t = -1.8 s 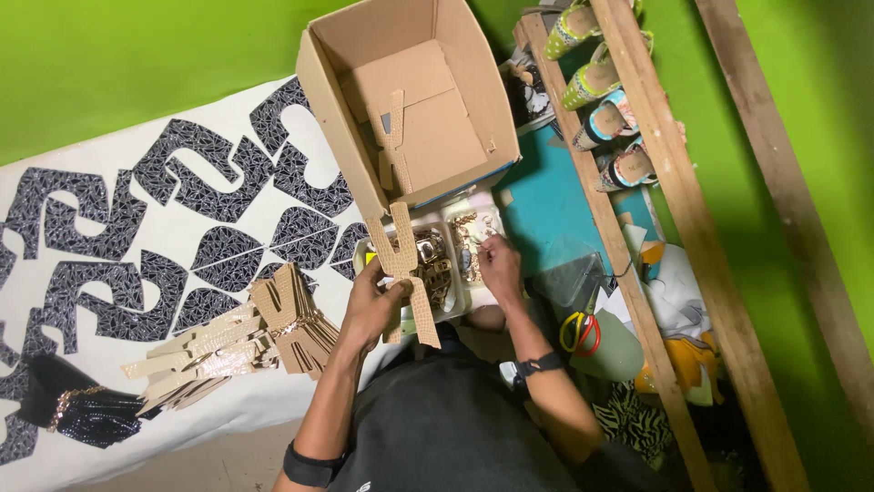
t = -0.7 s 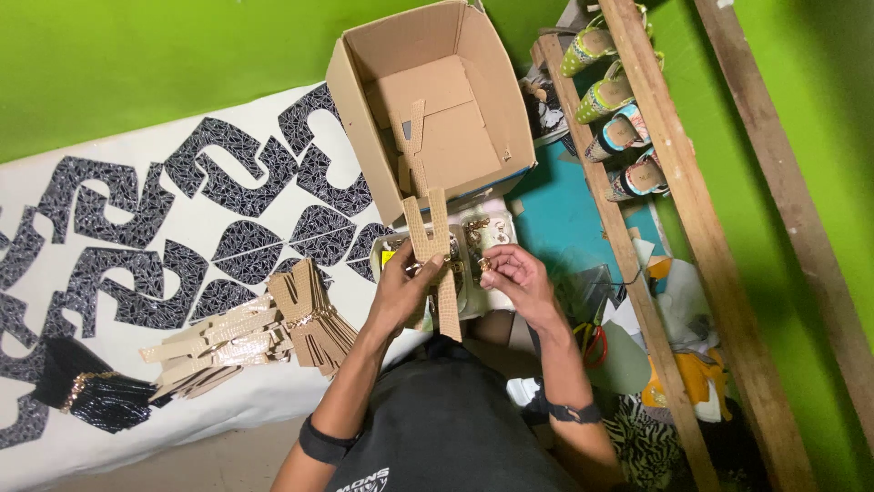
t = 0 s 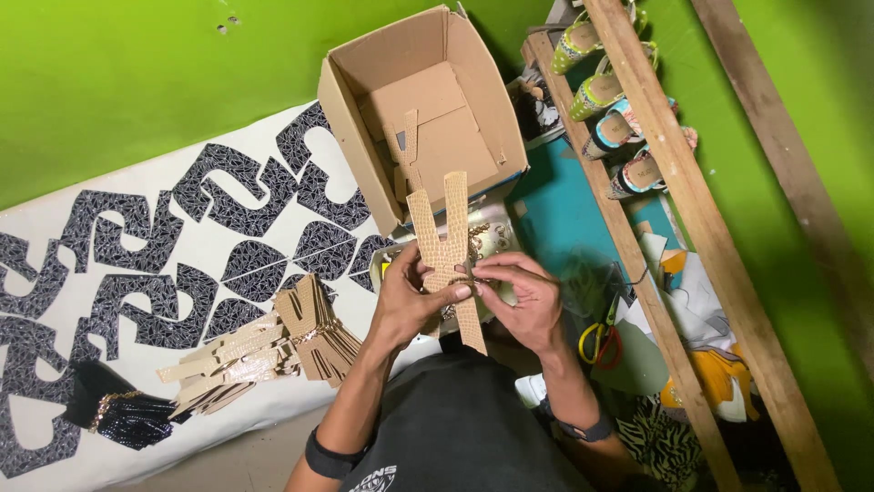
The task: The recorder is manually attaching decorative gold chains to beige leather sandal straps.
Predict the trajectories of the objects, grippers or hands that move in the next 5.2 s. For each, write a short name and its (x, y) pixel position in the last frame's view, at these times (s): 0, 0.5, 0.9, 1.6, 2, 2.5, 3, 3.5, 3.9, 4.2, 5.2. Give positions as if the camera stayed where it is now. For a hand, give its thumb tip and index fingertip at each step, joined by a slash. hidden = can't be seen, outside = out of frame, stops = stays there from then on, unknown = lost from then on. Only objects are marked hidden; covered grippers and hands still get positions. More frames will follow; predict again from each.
beige H-shaped leather sandal strap: (447, 265) (442, 261) (438, 263) (413, 242) (417, 245) (409, 261) (382, 303) (344, 354) (320, 373) (308, 382) (297, 396)
decorative gold chain: (464, 269) (456, 272) (454, 274) hidden hidden (429, 263) (402, 308) (344, 367) (318, 385) (307, 396) (299, 409)
left hand: (466, 289)/(453, 246) (462, 282)/(442, 237) (457, 277)/(437, 241) (431, 250)/(414, 227) (437, 254)/(417, 230) (424, 274)/(405, 250) (381, 329)/(361, 281) (341, 378)/(327, 321) (317, 402)/(303, 343) (304, 419)/(295, 351) (300, 421)/(283, 362)
right hand: (480, 287)/(477, 269) (466, 288)/(465, 260) (457, 292)/(452, 261) (476, 273)/(479, 265) (506, 250)/(496, 237) (439, 290)/(442, 264) (424, 318)/(424, 305) (361, 389)/(359, 381) (336, 407)/(330, 406) (327, 414)/(321, 413) (313, 430)/(308, 433)

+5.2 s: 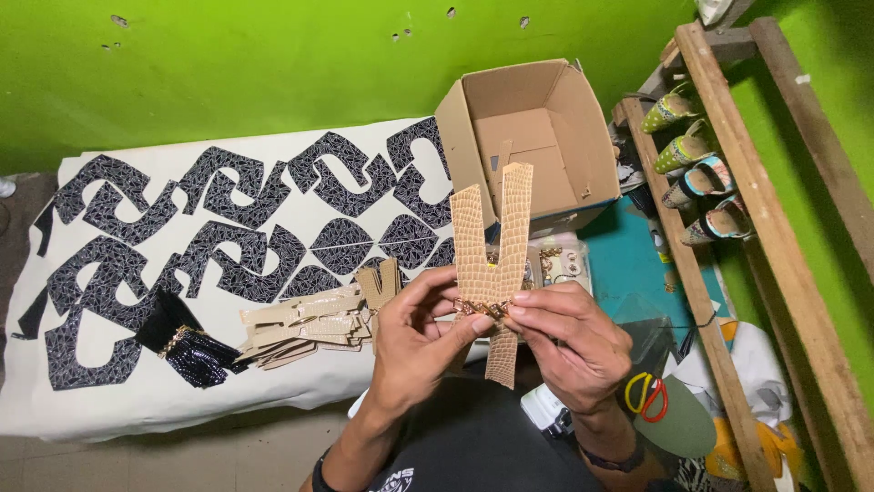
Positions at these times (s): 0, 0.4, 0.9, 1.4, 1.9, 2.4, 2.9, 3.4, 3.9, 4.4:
beige H-shaped leather sandal strap: (488, 294) (485, 293) (494, 298) (480, 289) (393, 295) (386, 308) (386, 309) (397, 314) stops
decorative gold chain: (483, 307) (481, 305) (486, 311) (476, 294) (393, 296) (385, 309) (386, 310) (397, 315) stops
left hand: (482, 318)/(470, 271) (477, 316)/(467, 275) (484, 323)/(479, 283) (469, 305)/(461, 283) (385, 302)/(381, 297) (376, 310)/(366, 307) (376, 306)/(360, 299) (450, 262)/(451, 258) (497, 223)/(496, 214) (499, 215)/(494, 215)
right hand: (506, 318)/(519, 307) (504, 317)/(516, 306) (511, 318)/(531, 284) (491, 301)/(493, 271) (399, 297)/(398, 289) (392, 306)/(395, 299) (397, 309)/(404, 295) (499, 255)/(503, 250) (488, 233)/(482, 224) (488, 209)/(487, 202)

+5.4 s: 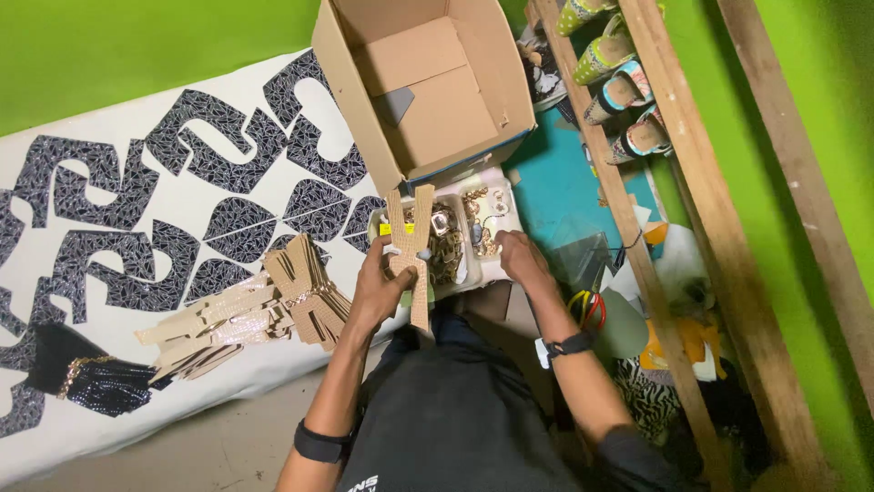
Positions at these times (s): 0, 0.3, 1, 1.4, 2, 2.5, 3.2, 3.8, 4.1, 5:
beige H-shaped leather sandal strap: (411, 256) (428, 247) (455, 213) (457, 206) (435, 214) (395, 228) (340, 253) (327, 252) (347, 242) (415, 227)
left hand: (414, 269)/(400, 240) (422, 262)/(414, 245) (440, 240)/(431, 228) (442, 233)/(432, 220) (424, 243)/(415, 230) (391, 253)/(381, 242) (349, 277)/(334, 266) (340, 274)/(330, 263) (356, 264)/(347, 253) (407, 252)/(399, 239)
right hand: (508, 247)/(497, 238) (481, 244)/(477, 222) (483, 223)/(481, 221) (507, 208)/(499, 208) (492, 228)/(481, 221) (497, 224)/(481, 209) (416, 255)/(407, 230) (429, 227)/(442, 219) (460, 217)/(450, 207) (481, 241)/(483, 243)

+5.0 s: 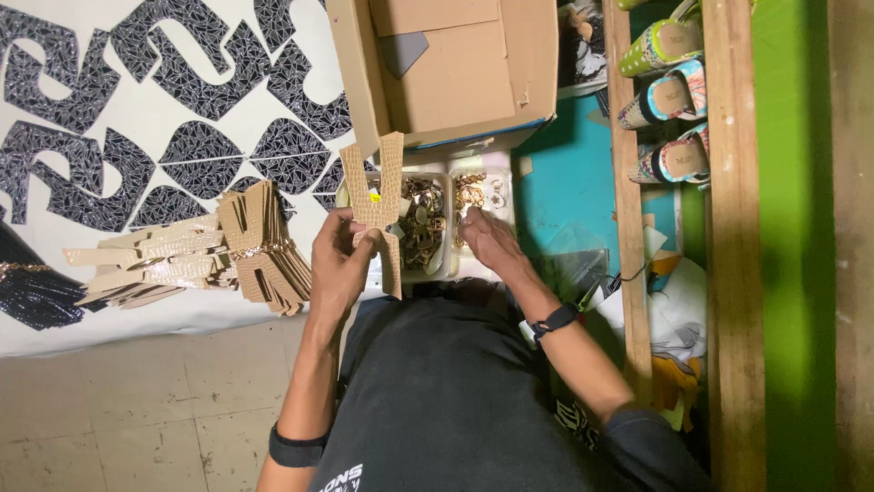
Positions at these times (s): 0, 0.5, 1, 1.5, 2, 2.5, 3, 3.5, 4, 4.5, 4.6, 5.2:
right hand: (466, 229)/(469, 231) (477, 240)/(469, 234) (482, 222)/(478, 224) (478, 230)/(478, 230) (475, 219)/(471, 221) (494, 202)/(485, 193) (479, 208)/(477, 201) (473, 203)/(472, 203) (474, 205)/(465, 193) (466, 198)/(461, 177) (470, 194)/(460, 179) (476, 206)/(471, 204)

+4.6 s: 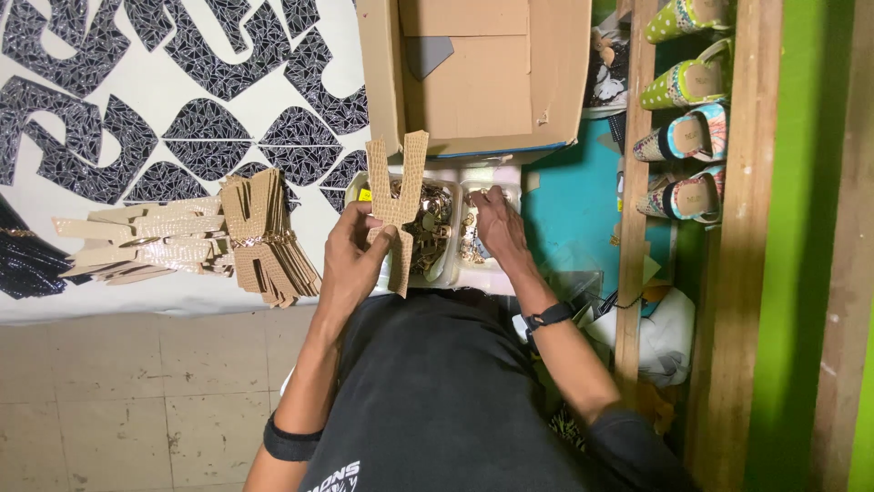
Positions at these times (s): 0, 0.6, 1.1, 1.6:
right hand: (482, 212)/(474, 196) (487, 223)/(481, 220) (470, 205)/(472, 200) (475, 209)/(481, 199)

